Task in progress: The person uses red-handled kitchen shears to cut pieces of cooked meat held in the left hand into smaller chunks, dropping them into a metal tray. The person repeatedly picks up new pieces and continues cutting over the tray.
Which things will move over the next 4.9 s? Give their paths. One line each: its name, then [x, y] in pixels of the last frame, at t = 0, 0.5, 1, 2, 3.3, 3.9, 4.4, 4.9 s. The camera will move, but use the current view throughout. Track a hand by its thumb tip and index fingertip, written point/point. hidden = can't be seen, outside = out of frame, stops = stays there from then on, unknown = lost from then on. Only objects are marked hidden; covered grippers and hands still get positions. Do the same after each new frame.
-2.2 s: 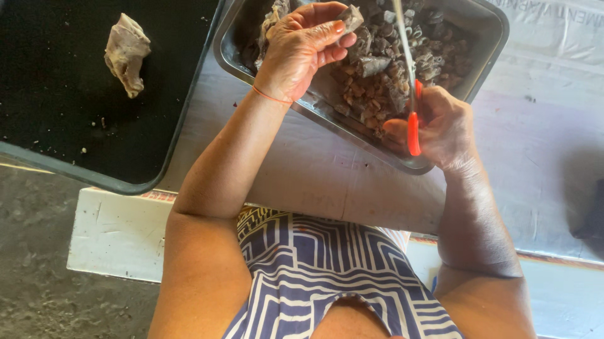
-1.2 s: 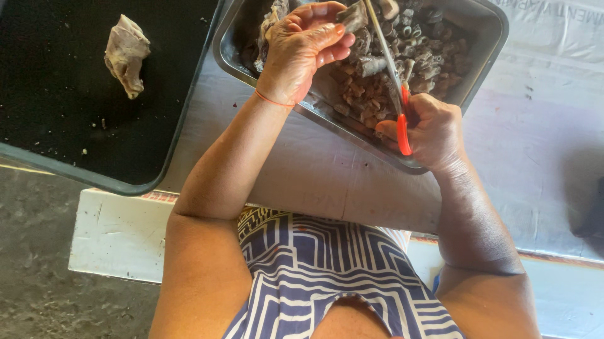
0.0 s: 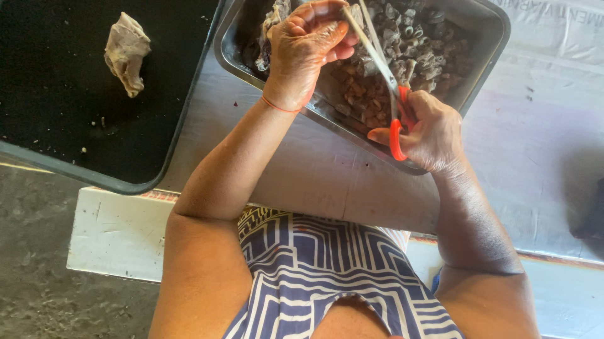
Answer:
red-handled kitchen shears: [392, 87] [386, 91] [439, 76] [414, 72] [395, 85] [396, 82] [408, 77] [400, 85]
grey rolled meat piece: [370, 65] [370, 65] [379, 68] [345, 16] [335, 15] [354, 17] [341, 20] [349, 28]
left hand: [340, 22]/[345, 9] [344, 29]/[350, 17] [361, 65]/[371, 51] [335, 21]/[344, 10] [329, 27]/[335, 10] [338, 27]/[349, 9] [330, 23]/[340, 10] [337, 30]/[340, 7]
right hand: [374, 137]/[405, 110] [375, 132]/[396, 117] [409, 108]/[434, 87] [399, 121]/[418, 81] [387, 134]/[414, 95] [389, 131]/[410, 99] [393, 128]/[417, 97] [390, 134]/[415, 95]

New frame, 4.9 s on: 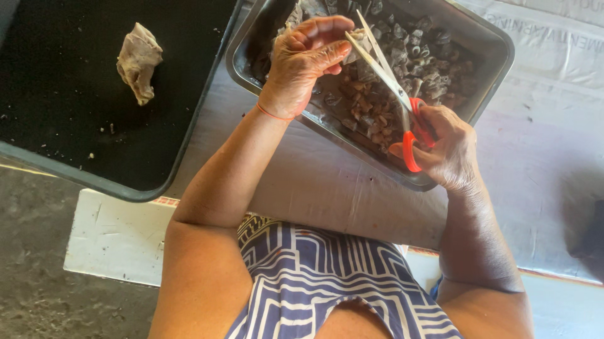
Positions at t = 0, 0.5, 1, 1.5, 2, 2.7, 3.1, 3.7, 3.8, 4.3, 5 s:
red-handled kitchen shears: [403, 99] [399, 101] [397, 101] [395, 106] [392, 106] [389, 103] [391, 100] [388, 99] [388, 100] [440, 93] [477, 100]
grey rolled meat piece: [356, 44] [351, 40] [346, 32] [343, 26] [352, 46] [340, 33] [348, 34] [351, 36] [355, 40] hidden hidden
small grey meat flap: hidden hidden hidden hidden hidden hidden hidden hidden hidden [402, 106] [406, 87]
left hand: [344, 45]/[347, 23] [338, 44]/[339, 17] [335, 40]/[336, 18] [327, 41]/[333, 14] [335, 50]/[342, 27] [334, 40]/[332, 22] [342, 41]/[340, 23] [340, 43]/[339, 29] [345, 46]/[344, 32] [340, 46]/[346, 27] [395, 117]/[396, 116]
right hand: [392, 147]/[417, 110] [390, 146]/[413, 114] [395, 144]/[411, 122] [397, 154]/[407, 129] [400, 153]/[402, 131] [383, 151]/[402, 121] [387, 146]/[404, 122] [381, 147]/[403, 116] [382, 145]/[402, 118] [423, 125]/[437, 108] [457, 108]/[475, 96]

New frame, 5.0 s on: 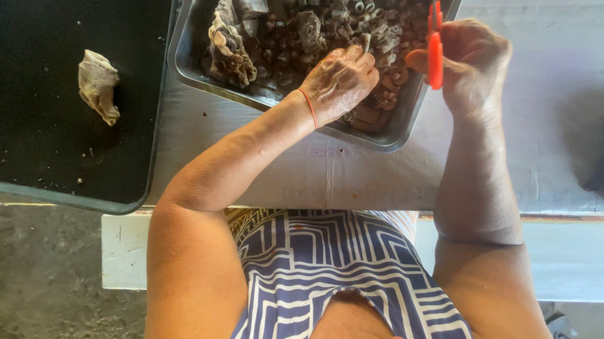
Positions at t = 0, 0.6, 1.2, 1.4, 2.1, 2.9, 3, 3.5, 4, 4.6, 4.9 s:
red-handled kitchen shears: [435, 40] [371, 29] [346, 53] [346, 55] [355, 58] [402, 38] [410, 43] [427, 51] [444, 51] [422, 45] [434, 42]
small grey meat flap: [363, 43] outside [288, 4] [287, 6] outside hidden hidden hidden hidden hidden hidden
wrinkled grey meat chunk: [308, 31] [308, 31] [308, 31] [308, 31] [308, 31] [308, 31] [308, 31] [308, 31] [305, 23] [302, 12] hidden
left hand: [360, 80]/[361, 78] outside [282, 9]/outside [281, 9]/outside [268, 10]/outside [286, 30]/[285, 13] [296, 54]/[299, 42] [301, 70]/[314, 70] [306, 37]/[316, 6] [290, 24]/outside [339, 50]/[341, 30]
right hand: [413, 55]/[434, 36] [371, 83]/[386, 51] [356, 101]/[366, 67] [357, 103]/[367, 68] [361, 105]/[373, 71] [392, 75]/[406, 51] [397, 72]/[410, 48] [404, 57]/[430, 35] [421, 37]/[442, 25] [404, 63]/[423, 38] [412, 58]/[436, 32]

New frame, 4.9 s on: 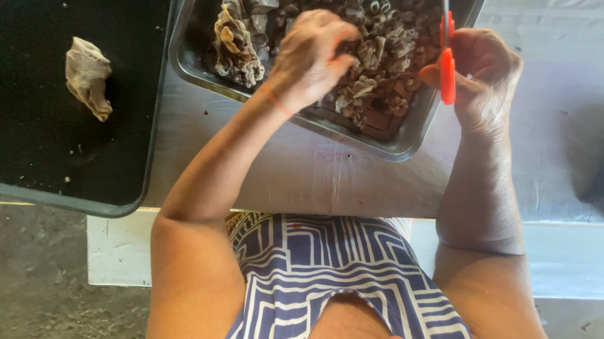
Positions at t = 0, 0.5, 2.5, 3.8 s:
red-handled kitchen shears: [447, 52] [461, 56] [433, 58] [444, 53]
left hand: [349, 56]/[352, 35] [387, 38]/[387, 39] unknown
right hand: [424, 67]/[449, 41] [437, 55]/[461, 37] [421, 64]/[433, 54] [421, 63]/[443, 44]

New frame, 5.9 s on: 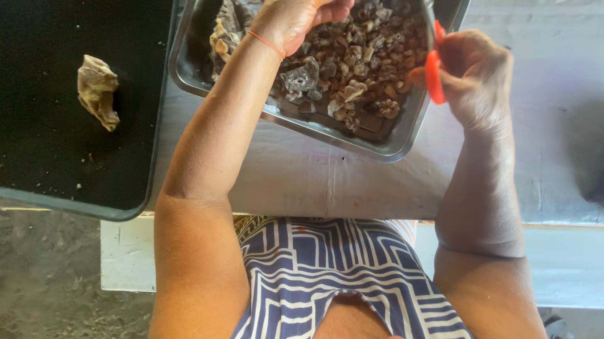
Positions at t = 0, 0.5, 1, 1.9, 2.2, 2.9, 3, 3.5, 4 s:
red-handled kitchen shears: [433, 51] [395, 49] [433, 56] [447, 58] [447, 59] [439, 53] [428, 52] [356, 65] [356, 66]
wrinkled grey meat chunk: [300, 78] [300, 78] [300, 78] [300, 78] [300, 78] [283, 37] [272, 38] [230, 20] [250, 24]
right hand: [420, 72]/[437, 50] [391, 91]/[410, 60] [420, 76]/[435, 56] [427, 62]/[444, 43] [426, 59]/[443, 40] [418, 55]/[439, 35] [406, 64]/[429, 39] [366, 117]/[381, 74] [364, 119]/[380, 75]

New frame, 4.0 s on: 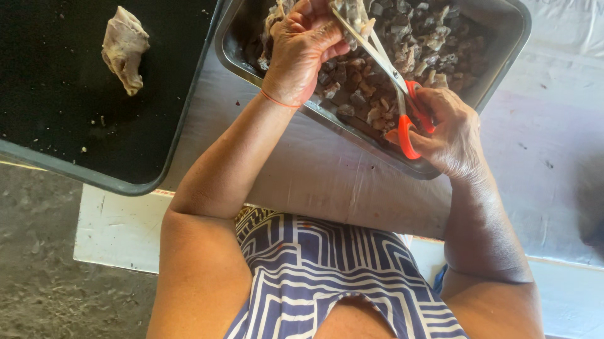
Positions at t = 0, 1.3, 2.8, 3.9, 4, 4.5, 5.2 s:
wrinkled grey meat chunk: [352, 19] [356, 31] [345, 33] [339, 12] [329, 10] [347, 10] [351, 11]
left hand: [347, 19]/[347, 6] [350, 34]/[363, 16] [341, 26]/[346, 11] outside outside [337, 12]/[339, 9] [342, 24]/[337, 5]
right hand: [394, 132]/[418, 93] [387, 132]/[406, 105] [404, 131]/[429, 95] [403, 130]/[430, 95] [410, 123]/[428, 96] [405, 121]/[418, 101] [393, 133]/[413, 102]

